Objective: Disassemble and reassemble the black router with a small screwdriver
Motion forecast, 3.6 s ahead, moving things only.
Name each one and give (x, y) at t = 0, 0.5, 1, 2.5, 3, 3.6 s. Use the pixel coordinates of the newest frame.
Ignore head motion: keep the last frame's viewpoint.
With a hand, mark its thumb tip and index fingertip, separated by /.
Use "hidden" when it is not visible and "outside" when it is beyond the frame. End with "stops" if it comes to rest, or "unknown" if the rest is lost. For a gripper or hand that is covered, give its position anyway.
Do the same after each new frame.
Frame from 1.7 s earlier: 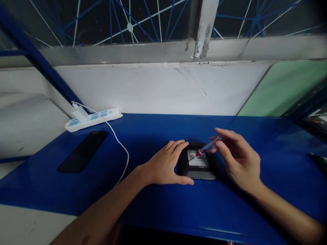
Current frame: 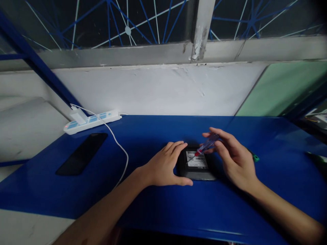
small screwdriver with clear purple and red handle: (202, 149) (202, 148) (203, 148) (220, 136) stops
left hand: (192, 188)/(188, 144) (194, 188)/(188, 145) (193, 190)/(188, 145) (189, 192)/(188, 148) stops
right hand: (216, 144)/(211, 129) (216, 144)/(212, 126) (210, 145)/(210, 131) (223, 130)/(228, 119) (221, 132)/(228, 119) (225, 129)/(230, 120)

